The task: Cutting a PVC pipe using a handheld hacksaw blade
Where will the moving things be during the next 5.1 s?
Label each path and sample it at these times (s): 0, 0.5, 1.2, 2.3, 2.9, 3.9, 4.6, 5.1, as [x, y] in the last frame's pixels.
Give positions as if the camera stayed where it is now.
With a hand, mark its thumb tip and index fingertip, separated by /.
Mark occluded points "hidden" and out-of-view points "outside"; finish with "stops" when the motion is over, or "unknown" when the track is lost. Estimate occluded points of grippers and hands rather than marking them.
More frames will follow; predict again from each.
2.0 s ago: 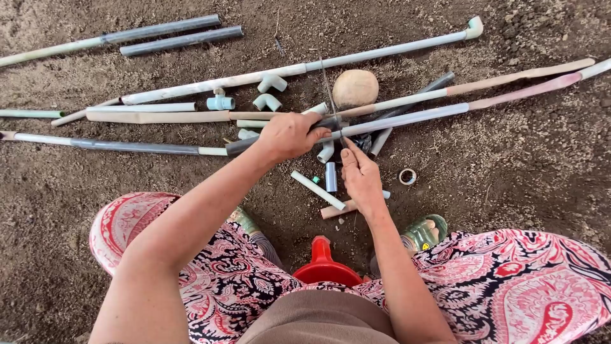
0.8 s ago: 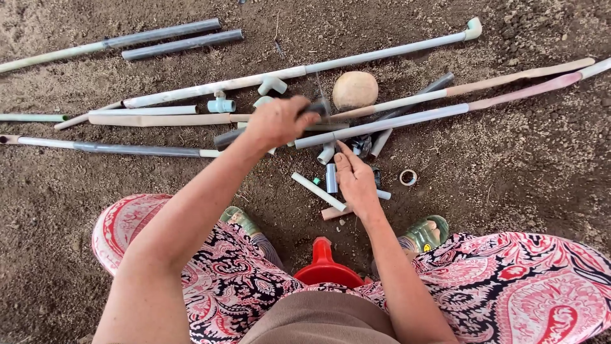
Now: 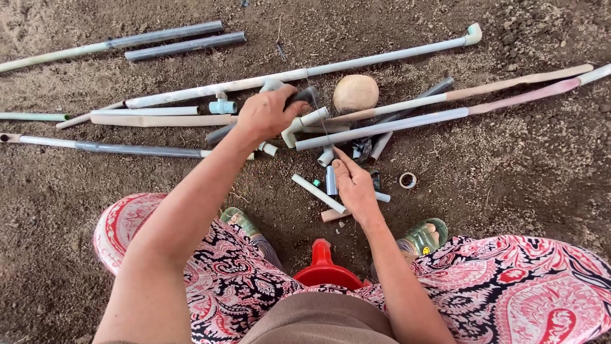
short dark gray PVC pipe: [261, 117] [272, 122] [289, 129] [220, 89] [225, 87] [240, 86] [225, 77] [237, 84]
hacksaw blade: [321, 115] [328, 113] [347, 87] [307, 69] [299, 82] [311, 64] [305, 78] [311, 78]
left hand: [304, 106]/[296, 95] [314, 116]/[307, 104] [332, 124]/[323, 109] [272, 66]/[263, 59] [275, 61]/[265, 60] [297, 69]/[283, 61] [280, 61]/[264, 55] [290, 70]/[277, 63]
right hand: [337, 162]/[334, 151] [344, 159]/[342, 148] [359, 146]/[350, 136] [336, 130]/[331, 108] [332, 136]/[325, 117] [329, 111]/[326, 96] [326, 129]/[322, 116] [328, 127]/[324, 115]

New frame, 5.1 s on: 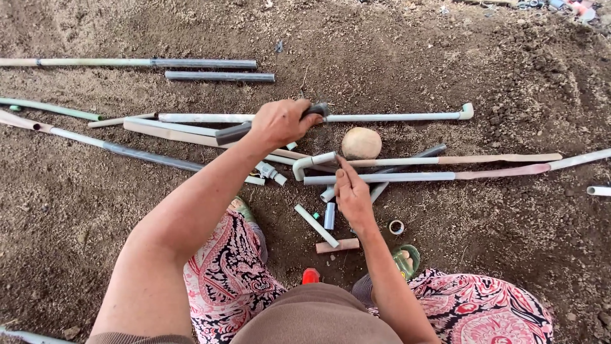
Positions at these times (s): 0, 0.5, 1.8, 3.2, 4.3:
short dark gray PVC pipe: [272, 123] [278, 129] [286, 131] [279, 126] [268, 122]
hacksaw blade: [331, 129] [335, 128] [340, 115] [334, 123] [327, 135]
left hand: [316, 120]/[306, 113] [322, 129]/[315, 124] [332, 136]/[319, 131] [324, 129]/[312, 122] [310, 122]/[300, 113]
right hand: [340, 169]/[336, 159] [342, 160]/[341, 151] [347, 152]/[346, 141] [342, 155]/[341, 148] [340, 177]/[335, 168]

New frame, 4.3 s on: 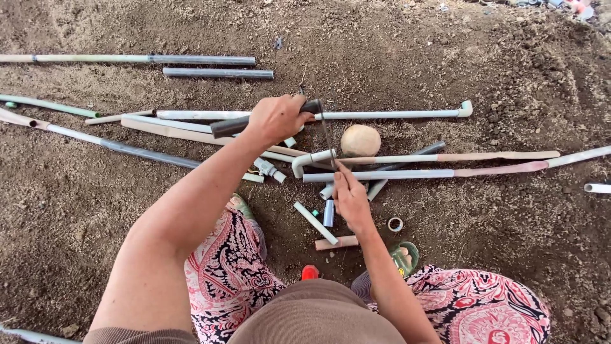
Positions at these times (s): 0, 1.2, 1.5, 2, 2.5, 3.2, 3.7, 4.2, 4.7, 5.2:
short dark gray PVC pipe: [266, 118] [282, 122] [274, 119] [278, 122] [283, 124] [269, 115] [270, 112] [277, 120] [282, 120] [285, 122]
hacksaw blade: [326, 131] [337, 120] [334, 129] [335, 125] [339, 114] [329, 132] [331, 130] [334, 131] [337, 120] [340, 117]
left hand: [308, 118]/[298, 108] [328, 134]/[316, 122] [317, 122]/[307, 114] [320, 127]/[312, 117] [326, 127]/[318, 118] [309, 120]/[303, 105] [313, 119]/[307, 100] [317, 133]/[310, 117] [321, 133]/[316, 120] [323, 134]/[317, 120]
right hand: [338, 172]/[334, 164] [343, 157]/[343, 151] [339, 164]/[338, 156] [343, 158]/[342, 152] [347, 152]/[344, 144] [340, 172]/[336, 163] [341, 169]/[337, 160] [340, 163]/[338, 156] [344, 156]/[340, 150] [345, 152]/[342, 145]

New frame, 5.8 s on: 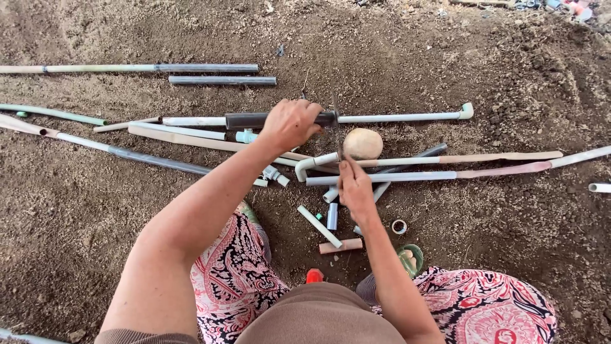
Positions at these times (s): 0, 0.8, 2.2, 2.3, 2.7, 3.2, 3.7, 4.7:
short dark gray PVC pipe: [282, 120] [277, 125] [290, 131] [283, 126] [290, 129] [278, 120] [273, 121] [281, 128]
hacksaw blade: [337, 130] [336, 135] [344, 120] [340, 130] [345, 121] [337, 129] [331, 134] [337, 127]
left hand: [319, 128]/[313, 114] [315, 127]/[309, 114] [329, 139]/[322, 127] [323, 128]/[315, 120] [329, 140]/[322, 126] [316, 124]/[310, 115] [311, 125]/[304, 111] [323, 136]/[315, 126]
right hand: [344, 162]/[342, 156] [347, 175]/[343, 165] [353, 159]/[350, 150] [349, 165]/[346, 155] [352, 161]/[350, 154] [345, 165]/[343, 156] [343, 171]/[338, 163] [344, 163]/[342, 156]

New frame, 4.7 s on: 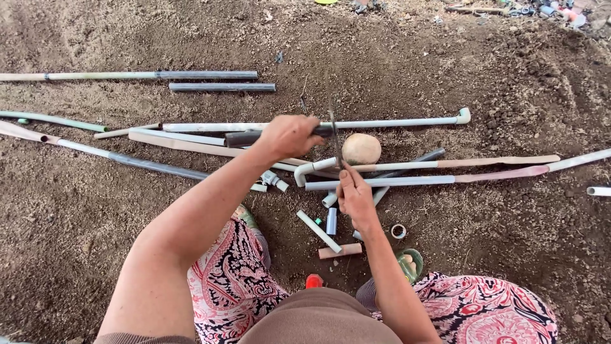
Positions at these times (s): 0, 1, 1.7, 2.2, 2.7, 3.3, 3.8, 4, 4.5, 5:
right hand: [342, 170]/[340, 163] [348, 163]/[344, 156] [341, 174]/[338, 166] [345, 163]/[344, 157] [348, 161]/[343, 155] [340, 175]/[337, 168] [341, 176]/[336, 168] [349, 161]/[345, 155] stops

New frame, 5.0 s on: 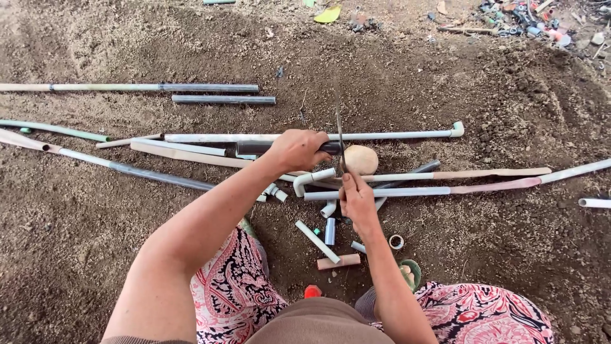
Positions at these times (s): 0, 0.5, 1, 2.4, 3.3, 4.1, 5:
left hand: [327, 158]/[320, 146] [320, 153]/[315, 142] [318, 148]/[312, 136] [324, 152]/[317, 144] [327, 152]/[319, 148] [319, 149]/[311, 139] [321, 153]/[314, 142]

